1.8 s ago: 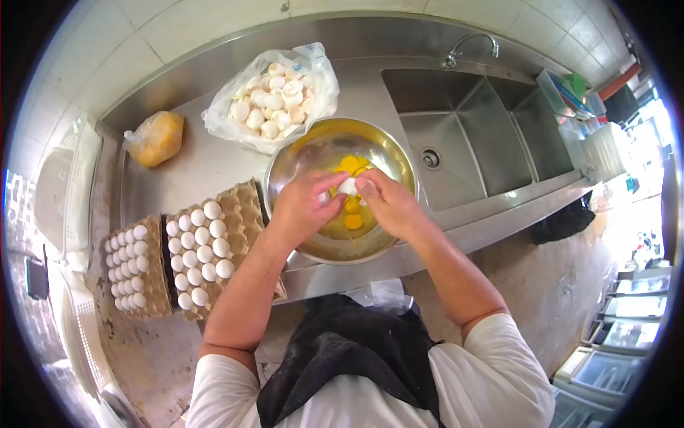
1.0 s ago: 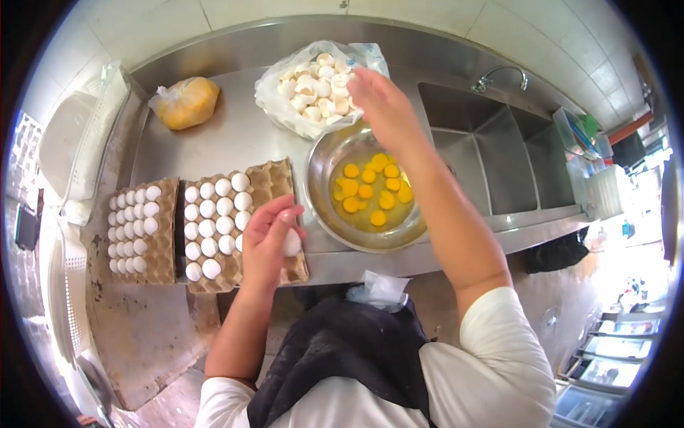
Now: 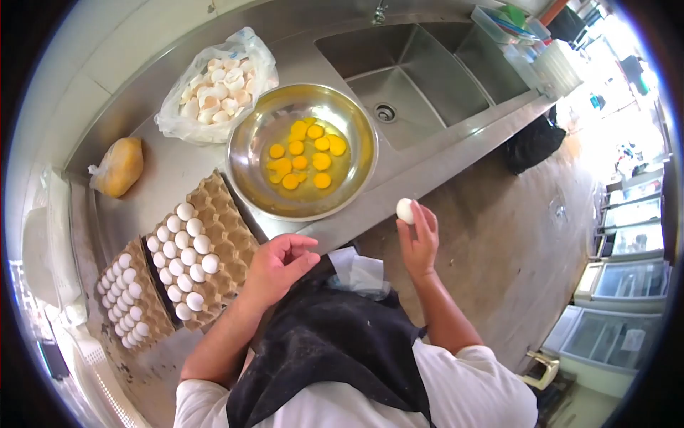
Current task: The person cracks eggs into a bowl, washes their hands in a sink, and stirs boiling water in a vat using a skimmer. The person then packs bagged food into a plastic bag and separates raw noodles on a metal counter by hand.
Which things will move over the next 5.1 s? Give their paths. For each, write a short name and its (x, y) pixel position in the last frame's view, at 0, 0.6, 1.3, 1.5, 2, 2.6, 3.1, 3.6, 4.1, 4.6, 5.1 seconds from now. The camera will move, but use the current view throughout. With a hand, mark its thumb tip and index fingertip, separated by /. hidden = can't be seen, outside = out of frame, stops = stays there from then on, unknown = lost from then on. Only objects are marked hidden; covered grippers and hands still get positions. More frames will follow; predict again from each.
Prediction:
white egg: (406, 211) (338, 164) (307, 143) (302, 137) (283, 145) hidden hidden hidden hidden hidden hidden
left hand: (313, 257)/(311, 244) (323, 169)/(317, 138) (297, 149)/(296, 133) (297, 146)/(297, 129) (254, 174)/(241, 147) (282, 276)/(278, 253) (469, 222)/(461, 199) (446, 48)/(431, 30) (385, 28)/(363, 20) (411, 12)/(414, 15) (359, 8)/(360, 16)
right hand: (404, 220)/(417, 202) (361, 150)/(334, 145) (316, 127)/(306, 141) (313, 125)/(317, 129) (282, 117)/(269, 134) (330, 159)/(340, 138) (481, 183)/(478, 166) (484, 87)/(479, 76) (428, 15)/(420, 19) (411, 16)/(408, 23) (420, 17)/(424, 24)

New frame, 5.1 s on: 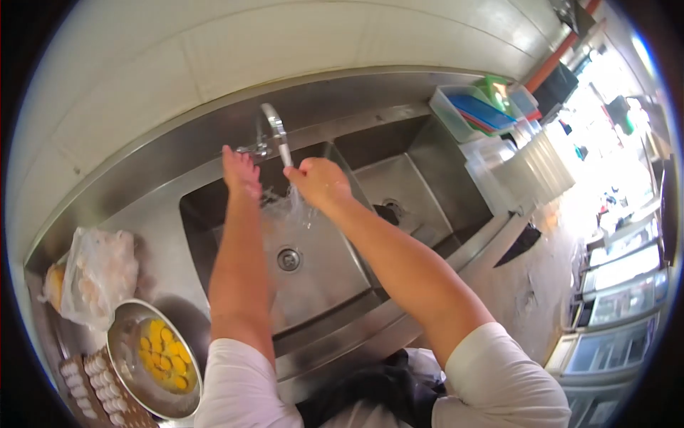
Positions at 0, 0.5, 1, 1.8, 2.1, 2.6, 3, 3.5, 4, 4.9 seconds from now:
chrome faucet handle: (250, 150) (348, 172) hidden hidden hidden hidden hidden hidden hidden hidden
left hand: (225, 145)/(240, 147) (470, 268)/(454, 243) unknown
right hand: (287, 174)/(301, 177) (471, 296)/(483, 265) unknown

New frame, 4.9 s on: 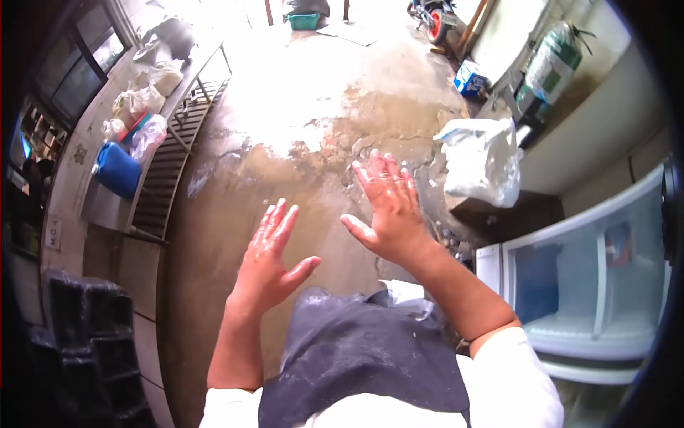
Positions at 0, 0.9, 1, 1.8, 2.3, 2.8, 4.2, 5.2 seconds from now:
left hand: (317, 260)/(295, 208) (402, 45)/(406, 32) (404, 39)/(406, 27) (498, 46)/(504, 44) (550, 76)/(553, 74) (589, 92)/(591, 91) (602, 99)/(601, 95) (589, 77)/(586, 73)
right hand: (347, 218)/(360, 164) (431, 37)/(444, 28) (433, 33)/(446, 25) (514, 52)/(525, 53) (564, 81)/(571, 82) (593, 88)/(598, 88) (606, 97)/(607, 93) (592, 75)/(591, 71)

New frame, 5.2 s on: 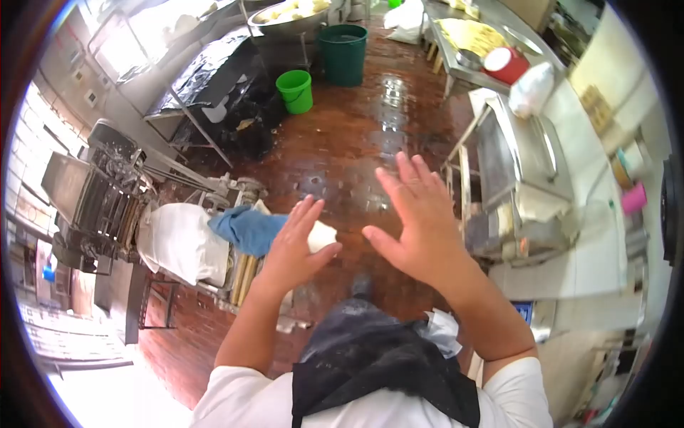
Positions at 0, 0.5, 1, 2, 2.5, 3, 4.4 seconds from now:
left hand: (337, 246)/(321, 200) (393, 93)/(384, 69) outside outside outside outside outside
right hand: (375, 228)/(387, 170) (402, 59)/(404, 34) (400, 14)/(400, 5) outside outside outside outside

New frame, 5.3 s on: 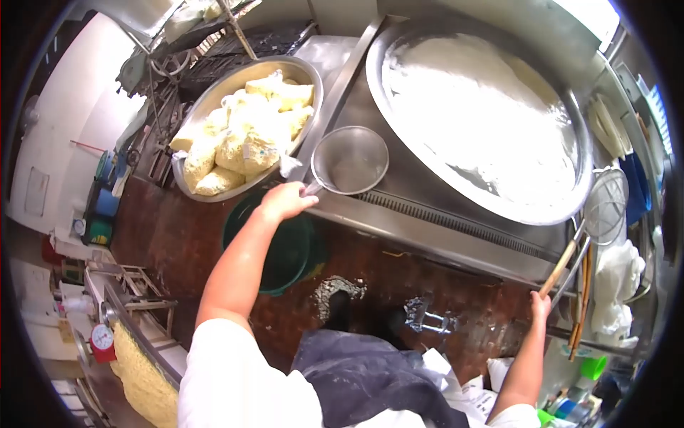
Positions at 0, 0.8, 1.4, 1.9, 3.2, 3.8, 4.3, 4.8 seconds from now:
steel water dipper with handle: (344, 165) (277, 233) (255, 251) (270, 247) (321, 182) (310, 180) stops
wire mesh skimmer with wooden handle: (585, 226) (638, 227) (637, 230) (602, 172) (606, 166) (488, 150) (411, 141) (407, 160)
left hand: (313, 200)/(301, 189) (253, 298)/(265, 283) (262, 277)/(258, 272) (251, 292)/(256, 283) (295, 240)/(304, 224) (281, 236)/(304, 238) (279, 244)/(291, 239) (280, 243)/(292, 239)
right hand: (533, 289)/(537, 292) (564, 268)/(566, 259) (553, 292)/(559, 285) (522, 274)/(529, 260) (569, 242)/(571, 246) (511, 234)/(507, 230) (430, 280)/(440, 261) (437, 296)/(449, 271)

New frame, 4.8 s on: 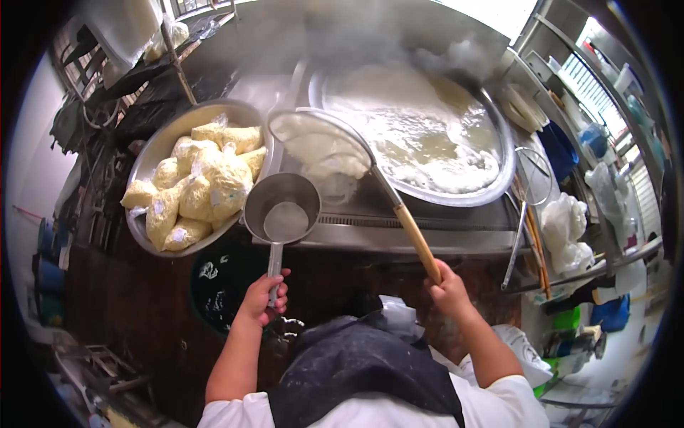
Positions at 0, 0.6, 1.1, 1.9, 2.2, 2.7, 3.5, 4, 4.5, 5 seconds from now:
wire mesh skimmer with wooden handle: (381, 178) (453, 112) (442, 119) (396, 161) (379, 180) (395, 183) (499, 98) (450, 126) (425, 156) (414, 165)
right hand: (427, 279)/(429, 257) (460, 202)/(462, 202) (446, 144)/(448, 146) (429, 254)/(424, 244) (421, 285)/(425, 263) (432, 285)/(435, 265) (504, 144)/(504, 142) (474, 169)/(474, 169) (471, 204)/(458, 206) (469, 246)/(452, 239)

